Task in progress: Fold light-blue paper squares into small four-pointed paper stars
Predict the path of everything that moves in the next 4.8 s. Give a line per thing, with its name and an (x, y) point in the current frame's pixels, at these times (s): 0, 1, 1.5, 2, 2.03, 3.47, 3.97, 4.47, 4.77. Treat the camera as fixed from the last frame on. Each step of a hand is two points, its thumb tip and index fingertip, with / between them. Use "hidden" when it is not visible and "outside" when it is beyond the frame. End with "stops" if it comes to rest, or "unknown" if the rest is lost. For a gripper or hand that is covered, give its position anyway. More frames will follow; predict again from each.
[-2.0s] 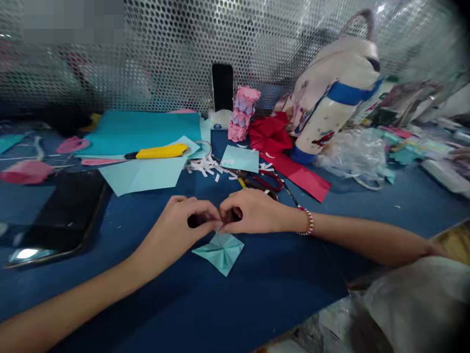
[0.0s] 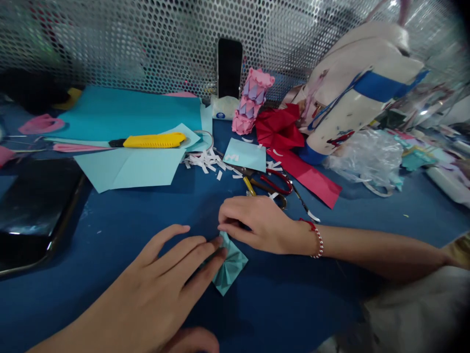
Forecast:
left hand: (230, 342)/(226, 260) (202, 282)/(219, 272) (205, 281)/(218, 272) (213, 315)/(221, 259) (212, 315)/(222, 259) (190, 284)/(213, 264) unknown
right hand: (217, 226)/(227, 231) (237, 240)/(231, 241) (237, 242)/(226, 238) (237, 244)/(225, 241) (237, 242)/(225, 240) (235, 253)/(226, 246) (234, 256)/(224, 248) (239, 260)/(209, 229) (239, 280)/(215, 248)

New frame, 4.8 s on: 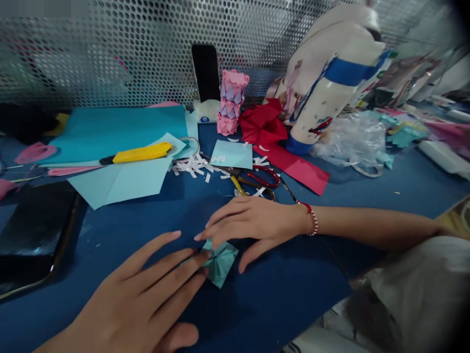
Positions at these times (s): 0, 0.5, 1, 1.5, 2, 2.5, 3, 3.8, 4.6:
left hand: (201, 324)/(209, 279) (196, 298)/(216, 273) (210, 245)/(219, 254) (213, 240)/(218, 250) (219, 244)/(219, 250) (217, 242)/(219, 253) (211, 230)/(213, 240) (211, 227)/(212, 236) (212, 234)/(213, 240)
right hand: (232, 274)/(207, 248) (220, 247)/(221, 238) (226, 249)/(227, 246) (219, 247)/(225, 243) (219, 247)/(224, 241) (220, 247)/(224, 240) (222, 262)/(230, 245) (226, 263)/(222, 248) (224, 263)/(235, 245)

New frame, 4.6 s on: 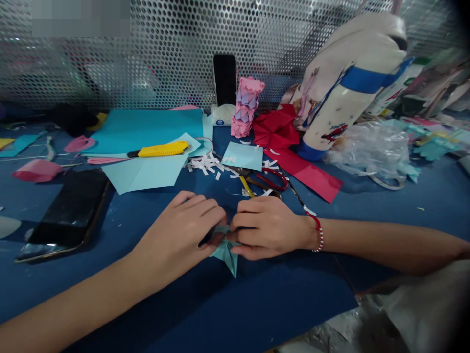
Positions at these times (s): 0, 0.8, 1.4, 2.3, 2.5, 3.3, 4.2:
left hand: (217, 227)/(218, 232) (231, 225)/(226, 218) (213, 224)/(231, 221) (222, 228)/(226, 222) (225, 228)/(224, 221) (210, 239)/(217, 231) (210, 267)/(225, 244)
right hand: (226, 254)/(239, 241) (227, 269)/(235, 241) (227, 267)/(233, 241) (228, 232)/(233, 236) (225, 231)/(229, 230) (218, 224)/(222, 226) (221, 226)/(222, 226)

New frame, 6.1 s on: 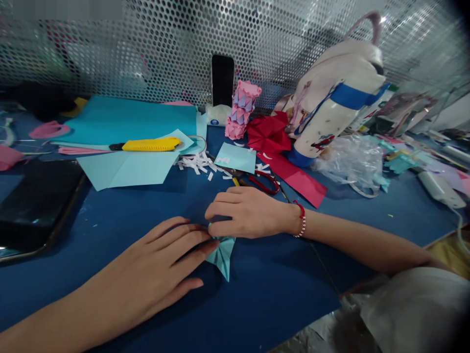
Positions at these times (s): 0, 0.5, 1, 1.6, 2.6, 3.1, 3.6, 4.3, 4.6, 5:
left hand: (202, 271)/(219, 248) (202, 268)/(219, 246) (193, 237)/(208, 238) (211, 224)/(207, 209) (215, 224)/(216, 191) (219, 225)/(223, 188) (220, 228)/(211, 216) (223, 231)/(212, 216) (223, 235)/(213, 215) (215, 225)/(207, 222)
right hand: (213, 224)/(210, 229) (211, 230)/(205, 229) (213, 233)/(206, 227) (210, 232)/(209, 222) (208, 233)/(209, 229) (202, 232)/(210, 229) (206, 231)/(208, 232) (210, 230)/(208, 233) stops

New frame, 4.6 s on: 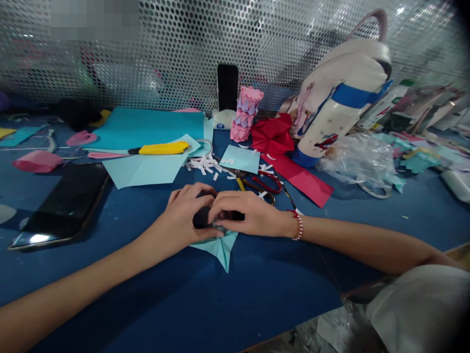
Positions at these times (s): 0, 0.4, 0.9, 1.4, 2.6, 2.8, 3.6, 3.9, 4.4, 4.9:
left hand: (227, 231)/(218, 213) (219, 221)/(212, 219) (221, 220)/(212, 225) (220, 219)/(216, 225) (214, 219)/(215, 224) (213, 219)/(214, 224) (218, 219)/(214, 214) (219, 217)/(212, 217) (217, 225)/(213, 226) (217, 224)/(210, 225)
right hand: (215, 223)/(212, 227) (213, 224)/(211, 226) (214, 227)/(216, 221) (215, 226)/(218, 220) (212, 236)/(219, 219) (214, 230)/(218, 220) (210, 230)/(218, 218) (208, 233)/(220, 216) (220, 226)/(221, 216) (219, 225)/(218, 221)

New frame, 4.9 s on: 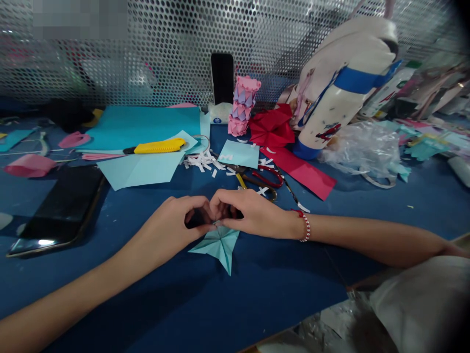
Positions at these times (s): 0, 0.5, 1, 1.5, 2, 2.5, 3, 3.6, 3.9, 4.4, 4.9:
left hand: (217, 222)/(210, 224) (212, 221)/(205, 227) (212, 218)/(210, 225) (211, 223)/(206, 227) (210, 219)/(204, 227) (212, 219)/(204, 224) (214, 220)/(209, 212) (215, 219)/(213, 208) stops
right hand: (219, 223)/(218, 220) (213, 229)/(216, 221) (212, 228)/(217, 214) (217, 224)/(215, 216) (215, 225)/(217, 219) (214, 218)/(212, 211) (211, 218)/(210, 206) (210, 225)/(211, 206) stops

